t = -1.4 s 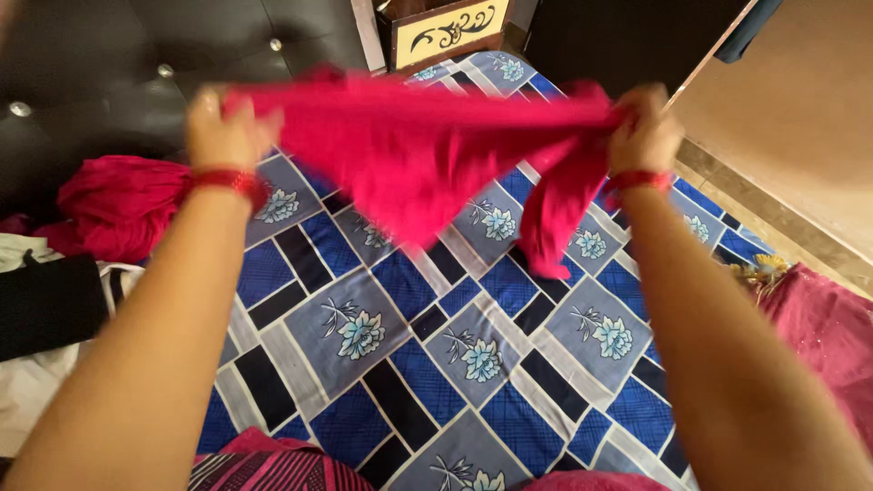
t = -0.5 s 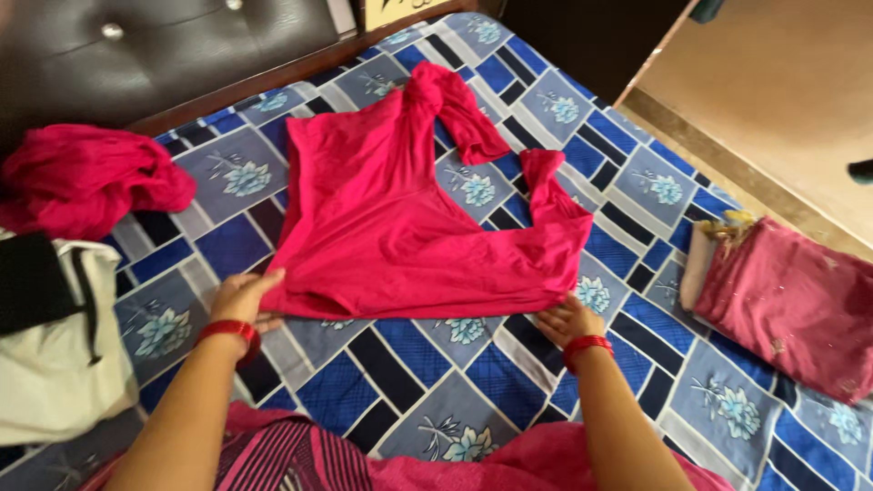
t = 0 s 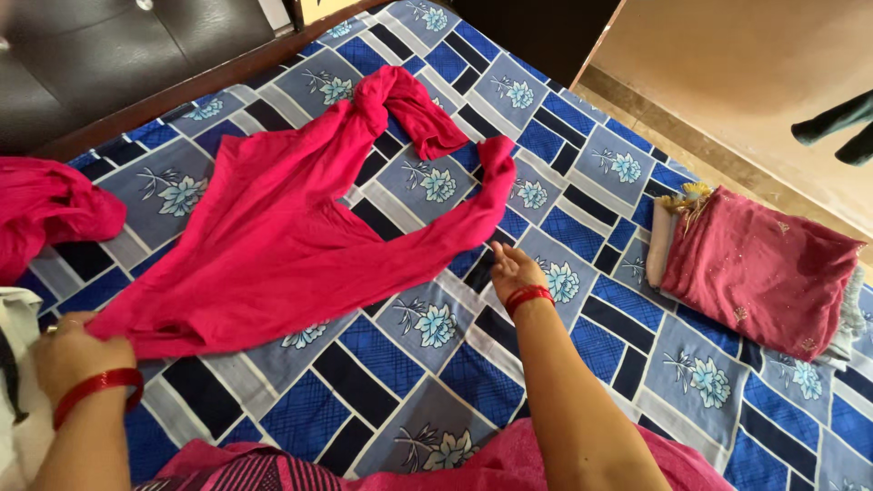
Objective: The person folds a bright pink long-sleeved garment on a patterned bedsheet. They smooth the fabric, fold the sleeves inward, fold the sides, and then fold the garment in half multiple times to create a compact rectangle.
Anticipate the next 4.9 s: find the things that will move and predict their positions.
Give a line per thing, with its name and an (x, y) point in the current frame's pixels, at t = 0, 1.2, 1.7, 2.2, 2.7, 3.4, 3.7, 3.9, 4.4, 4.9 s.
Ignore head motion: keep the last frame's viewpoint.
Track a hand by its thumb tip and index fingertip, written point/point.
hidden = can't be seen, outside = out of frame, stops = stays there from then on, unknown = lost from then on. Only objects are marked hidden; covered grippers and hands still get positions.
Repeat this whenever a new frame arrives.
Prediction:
bright pink leggings: (303, 248) (307, 266) (320, 260) (315, 274) (328, 264) (335, 273) (336, 270) (336, 271) stops
left hand: (125, 333)/(89, 313) (281, 366)/(287, 348) (281, 371)/(284, 357) (322, 369)/(320, 347) (407, 360)/(400, 347) (416, 339)/(416, 327) (431, 338)/(430, 327) (436, 335)/(434, 324) (435, 329)/(429, 328) (442, 332)/(434, 333)
right hand: (509, 251)/(511, 248) (535, 264)/(526, 272) (531, 190)/(539, 180) (674, 336)/(671, 329) (643, 316)/(643, 305) (653, 302)/(656, 307) (639, 321)/(643, 322) (657, 300)/(652, 311) (668, 308)/(661, 308) (682, 303)/(678, 302)

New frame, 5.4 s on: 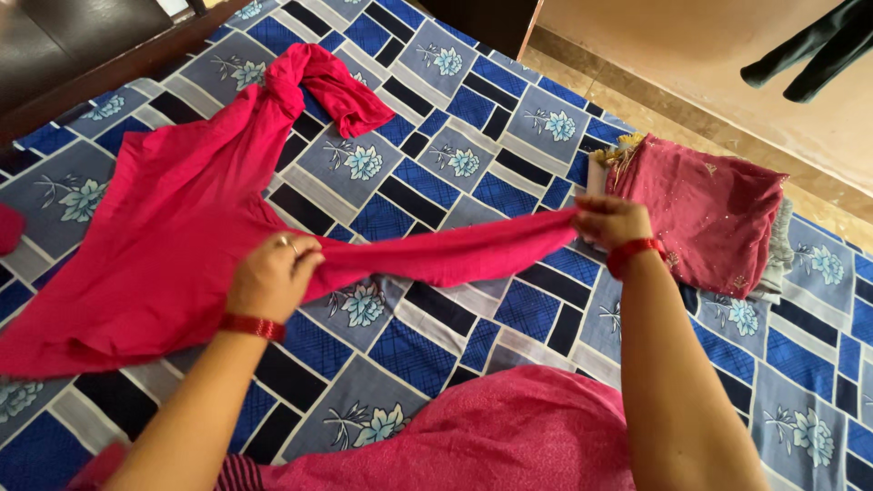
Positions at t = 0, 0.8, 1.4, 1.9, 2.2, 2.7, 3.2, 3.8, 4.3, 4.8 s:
bright pink leggings: (225, 245) (255, 259) (252, 259) (248, 259) (237, 258) (244, 254) (240, 244) (247, 239) stops
left hand: (321, 252)/(313, 241) (366, 359)/(369, 349) (373, 374)/(383, 354) (381, 348)/(378, 345) (305, 244)/(318, 237) (239, 197)/(241, 199) (358, 232)/(353, 229) (398, 232)/(394, 233) (396, 338)/(400, 327) (398, 373)/(410, 339)
right hand: (581, 218)/(579, 198) (609, 295)/(607, 297) (577, 285)/(598, 292) (579, 285)/(604, 289) (575, 271)/(597, 272) (592, 267)/(604, 272) (592, 264)/(605, 271) (587, 270)/(598, 276) (586, 278)/(603, 286) (464, 280)/(470, 239)

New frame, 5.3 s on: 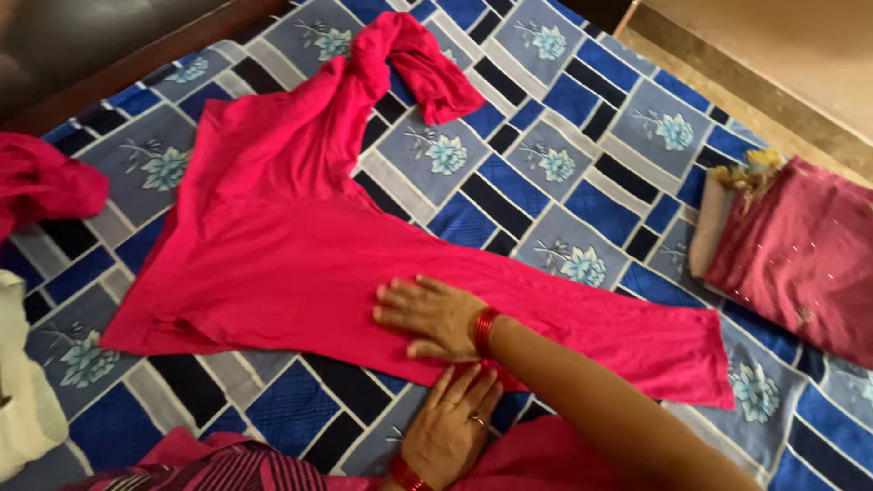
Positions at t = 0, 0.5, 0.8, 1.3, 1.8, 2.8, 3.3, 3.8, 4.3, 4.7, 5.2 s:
bright pink leggings: (325, 248) (345, 227) (342, 229) (342, 232) (352, 230) (345, 233) (333, 239) (342, 241) (329, 227) (328, 232) (351, 235)
left hand: (483, 418)/(498, 381) (403, 329)/(403, 326) (184, 279)/(154, 267) (168, 291)/(142, 289) (249, 259)/(260, 277) (269, 257)/(277, 247) (227, 235)/(291, 229) (222, 290)/(246, 295) (189, 291)/(169, 295) (153, 295)/(129, 302) (293, 307)/(284, 257)
right hand: (417, 332)/(388, 290) (427, 304)/(430, 255) (413, 334)/(432, 257) (420, 331)/(432, 258) (417, 329)/(431, 257) (413, 331)/(426, 260) (409, 334)/(423, 261) (404, 338)/(420, 266) (396, 363)/(396, 332) (434, 339)/(429, 337) (229, 291)/(240, 243)

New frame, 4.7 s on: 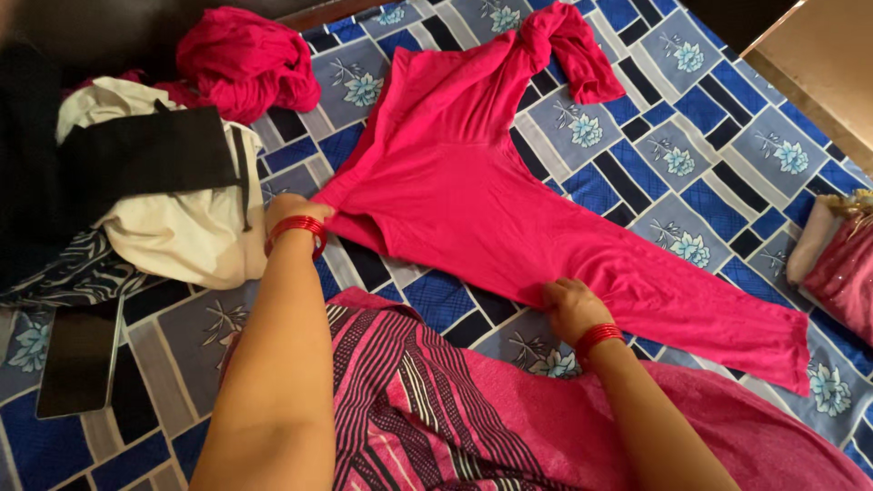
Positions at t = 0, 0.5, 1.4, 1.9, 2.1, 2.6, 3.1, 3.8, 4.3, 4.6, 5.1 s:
bright pink leggings: (484, 191) (500, 199) (504, 200) (506, 196) (491, 196) (495, 201) (488, 204) (487, 205) (502, 204) (538, 206) (525, 203)
left hand: (331, 212)/(308, 214) (437, 248)/(435, 206) (423, 157)/(403, 153) (391, 143)/(380, 131) (426, 159)/(410, 122) (439, 203)/(402, 168) (510, 246)/(488, 202) (653, 305)/(637, 257) (679, 328)/(671, 280) (643, 296)/(629, 243) (622, 281)/(602, 234)
right hand: (552, 302)/(547, 300) (419, 214)/(425, 181) (527, 159)/(550, 166) (528, 154)/(550, 155) (498, 155)/(530, 130) (537, 241)/(565, 211) (582, 268)/(613, 241) (768, 346)/(827, 349) (811, 359)/(833, 382) (792, 333)/(841, 320) (787, 341)/(829, 327)

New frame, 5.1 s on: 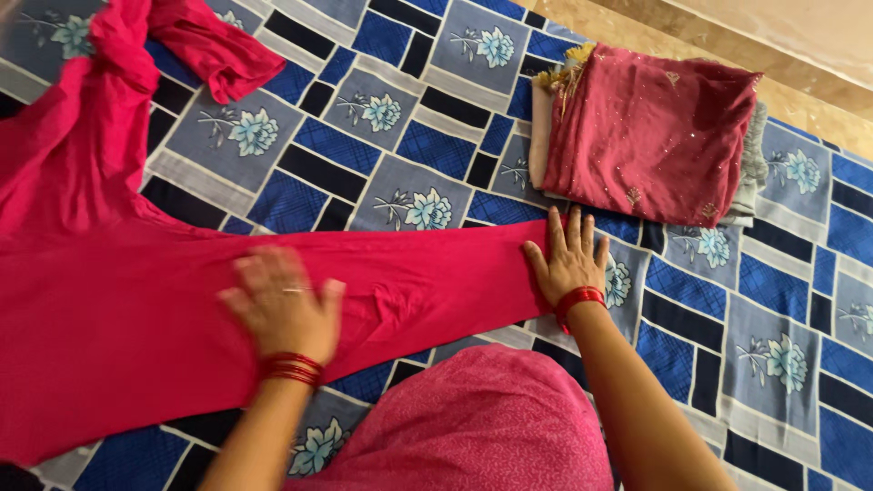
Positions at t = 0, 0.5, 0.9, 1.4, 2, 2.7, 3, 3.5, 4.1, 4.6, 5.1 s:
bright pink leggings: (136, 280) (133, 277) (135, 282) (109, 296) (117, 295) (107, 298) (147, 296) (138, 297) (118, 307) (144, 300) (105, 316)
left hand: (338, 283)/(287, 245) (185, 306)/(114, 290) (424, 311)/(412, 262) (180, 333)/(128, 287) outside outside (62, 383)/(59, 365) (300, 418)/(310, 394) (287, 407)/(293, 392) (244, 415)/(258, 395) outside
right hand: (527, 242)/(557, 206) (525, 242)/(557, 206) (432, 313)/(426, 257) (451, 283)/(460, 229) (282, 393)/(236, 358) (294, 395)/(276, 384) (340, 346)/(325, 326) (512, 325)/(486, 284) (531, 313)/(525, 301) (529, 327)/(522, 298) (250, 448)/(222, 410)

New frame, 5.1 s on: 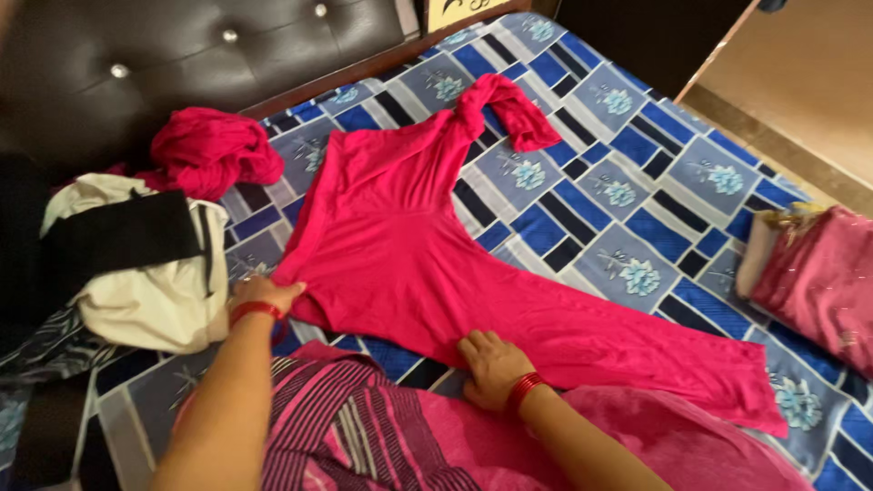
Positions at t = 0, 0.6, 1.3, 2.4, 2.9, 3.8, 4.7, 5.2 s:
bright pink leggings: (426, 256) (430, 259) (444, 259) (426, 286) (437, 275) (435, 277) (442, 278) (435, 281)
left hand: (306, 283)/(251, 274) (307, 277)/(288, 251) (479, 271)/(449, 228) (458, 272)/(429, 234) (456, 272)/(433, 237) (455, 272)/(428, 242) (456, 271)/(430, 240) (434, 243)/(421, 228)
right hand: (472, 383)/(465, 347) (473, 378)/(472, 358) (521, 220)/(532, 205) (720, 333)/(727, 344) (677, 291)/(670, 283) (680, 305)/(675, 301) (715, 312)/(733, 292) (734, 314)/(733, 315)

